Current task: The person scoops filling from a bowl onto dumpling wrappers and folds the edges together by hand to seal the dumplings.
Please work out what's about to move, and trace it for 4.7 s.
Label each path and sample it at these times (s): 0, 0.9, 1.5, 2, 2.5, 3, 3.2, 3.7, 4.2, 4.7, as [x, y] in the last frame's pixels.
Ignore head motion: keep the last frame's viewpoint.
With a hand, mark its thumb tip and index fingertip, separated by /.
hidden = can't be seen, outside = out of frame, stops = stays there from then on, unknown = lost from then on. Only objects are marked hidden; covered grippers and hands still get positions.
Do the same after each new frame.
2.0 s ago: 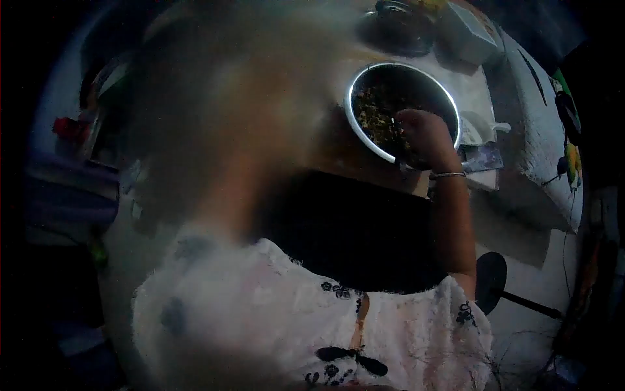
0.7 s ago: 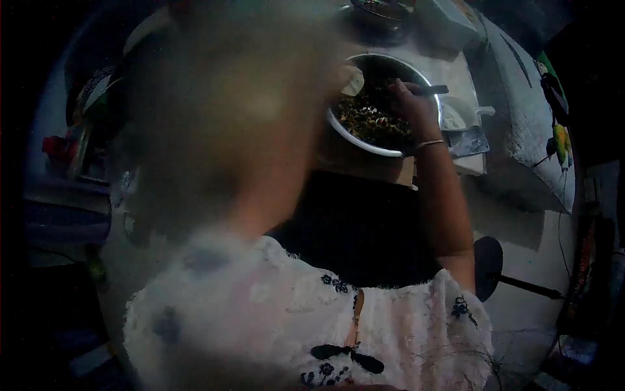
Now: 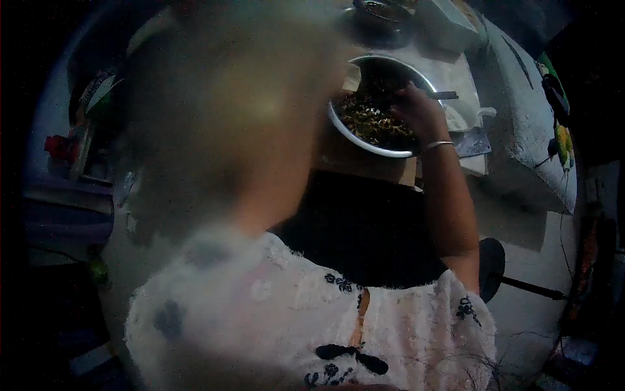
pair of dark chopsticks: [420, 96] [419, 96] [431, 96] [427, 91] [430, 97] [423, 105] [424, 106] [444, 99] [384, 128] [410, 120]
left hand: [344, 73]/[344, 65] [341, 77]/[344, 64] [344, 82]/[350, 66] [337, 84]/[349, 66] [337, 85]/[349, 67] [341, 86]/[356, 67] [339, 86]/[356, 69] [338, 85]/[352, 67] [342, 82]/[352, 65] [335, 85]/[348, 70]
right hand: [411, 82]/[402, 92] [406, 84]/[400, 91] [424, 86]/[415, 92] [410, 72]/[404, 80] [419, 81]/[413, 85] [414, 92]/[408, 102] [415, 91]/[410, 98] [432, 84]/[425, 86] [358, 107]/[366, 103] [392, 99]/[395, 98]

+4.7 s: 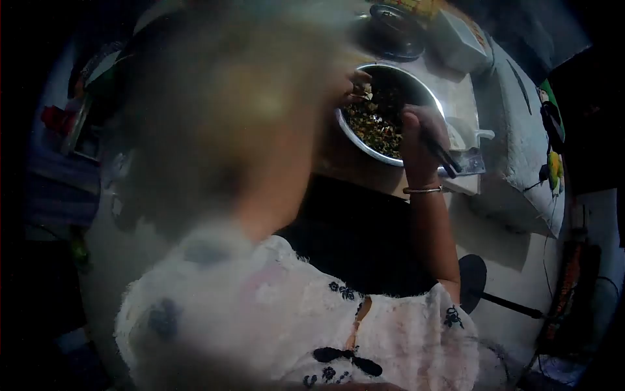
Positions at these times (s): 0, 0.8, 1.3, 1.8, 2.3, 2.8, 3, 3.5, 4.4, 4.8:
pair of dark chopsticks: [422, 135] [410, 124] [429, 123] [446, 127] [440, 133] [449, 141] [411, 144] [393, 162] stops
pale dumpling wrapper: [360, 92] [360, 91] [362, 91] [361, 90] [359, 92] [361, 93] [362, 92] [374, 100] [374, 103] [383, 106]
left hand: [345, 90]/[360, 76] [351, 90]/[365, 80] [356, 89]/[371, 77] [350, 91]/[369, 82] [347, 93]/[361, 79] [348, 92]/[363, 80] [351, 93]/[366, 82] [360, 99]/[375, 87] [377, 93]/[382, 91] [389, 113]/[394, 101]
right hand: [407, 112]/[409, 111] [393, 111]/[395, 114] [419, 105]/[409, 113] [439, 109]/[426, 115] [416, 102]/[413, 104] [430, 110]/[428, 111] [394, 134]/[397, 128] [388, 118]/[390, 107] [388, 106]/[390, 100] [388, 110]/[388, 103]

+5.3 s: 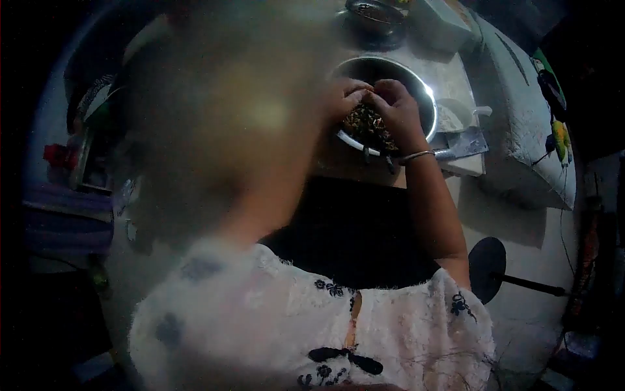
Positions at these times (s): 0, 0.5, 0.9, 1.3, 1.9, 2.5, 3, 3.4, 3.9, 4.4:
right hand: [371, 94]/[376, 86] [375, 94]/[379, 85] [375, 96]/[377, 88] [376, 95]/[377, 88] [375, 96]/[376, 91] [372, 101]/[373, 92] [374, 103]/[375, 99] [373, 102]/[373, 93] [385, 92]/[382, 92] [382, 93]/[380, 92]

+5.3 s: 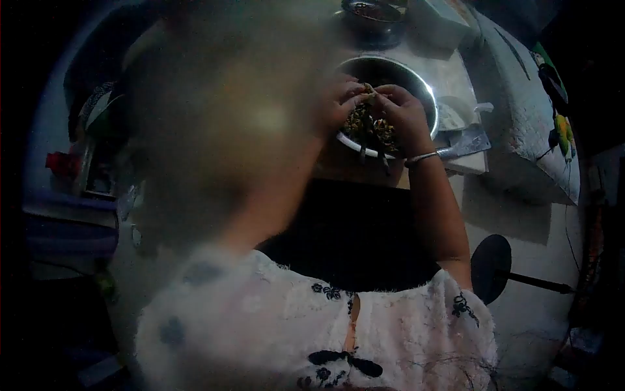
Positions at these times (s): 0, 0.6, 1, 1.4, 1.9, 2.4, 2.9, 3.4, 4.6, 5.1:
pale dumpling wrapper: [368, 94] [364, 96] [364, 99] [364, 96] [368, 94] [383, 86] [372, 96] [368, 98] [367, 102] [365, 105]
left hand: [361, 98]/[362, 86] [361, 87]/[361, 75] [360, 89]/[359, 83] [351, 76]/[346, 71] [341, 61]/[335, 60] [353, 92]/[353, 82] [369, 101]/[367, 89] [363, 97]/[361, 92] stops
right hand: [376, 96]/[375, 93] [376, 97]/[374, 94] [376, 99]/[374, 96] [378, 96]/[375, 94] [380, 96]/[378, 95] [394, 89]/[391, 87] [380, 96]/[378, 94] [371, 99]/[374, 94] [370, 102]/[373, 97] [371, 103]/[373, 100]

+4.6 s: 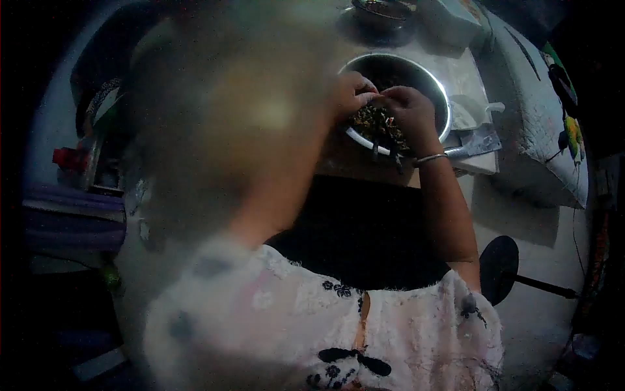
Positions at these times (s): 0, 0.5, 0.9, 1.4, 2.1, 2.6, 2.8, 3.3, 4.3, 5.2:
pale dumpling wrapper: [379, 100] [377, 102] [378, 101] [376, 107] [377, 106] [375, 110] [375, 110] [375, 116] hidden hidden
left hand: [373, 97]/[373, 92] [374, 98]/[373, 93] [372, 95]/[372, 90] [374, 101]/[371, 98] [373, 99]/[372, 94] [377, 100]/[369, 101] [378, 100]/[370, 103] [376, 105]/[374, 103] [238, 89]/[234, 91] [259, 106]/[248, 107]

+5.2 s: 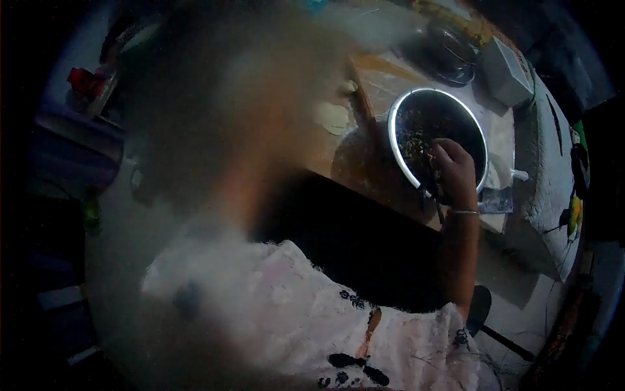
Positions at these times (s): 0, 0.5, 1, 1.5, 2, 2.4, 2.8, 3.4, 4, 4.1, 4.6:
pale dumpling wrapper: [334, 120] [334, 120] [334, 120] [334, 120] [334, 120] [334, 120] [334, 120] [342, 150] [361, 158] [360, 158] hidden
left hand: [315, 100]/[301, 96] [321, 106]/[316, 100] [334, 86]/[339, 81] [330, 116]/[332, 110] [345, 145]/[341, 130] [350, 135]/[350, 109] [336, 129]/[338, 112] [330, 135]/[326, 128] [345, 120]/[348, 113] [345, 114]/[347, 107] [400, 137]/[400, 134]
right hand: [437, 147]/[434, 142] [430, 147]/[429, 144] [428, 147]/[429, 144] [427, 148]/[429, 143] [427, 150]/[429, 144] [427, 151]/[429, 144] [456, 142]/[455, 135] [354, 167]/[353, 152] [364, 170]/[366, 154] [366, 170]/[367, 153] [395, 142]/[394, 137]

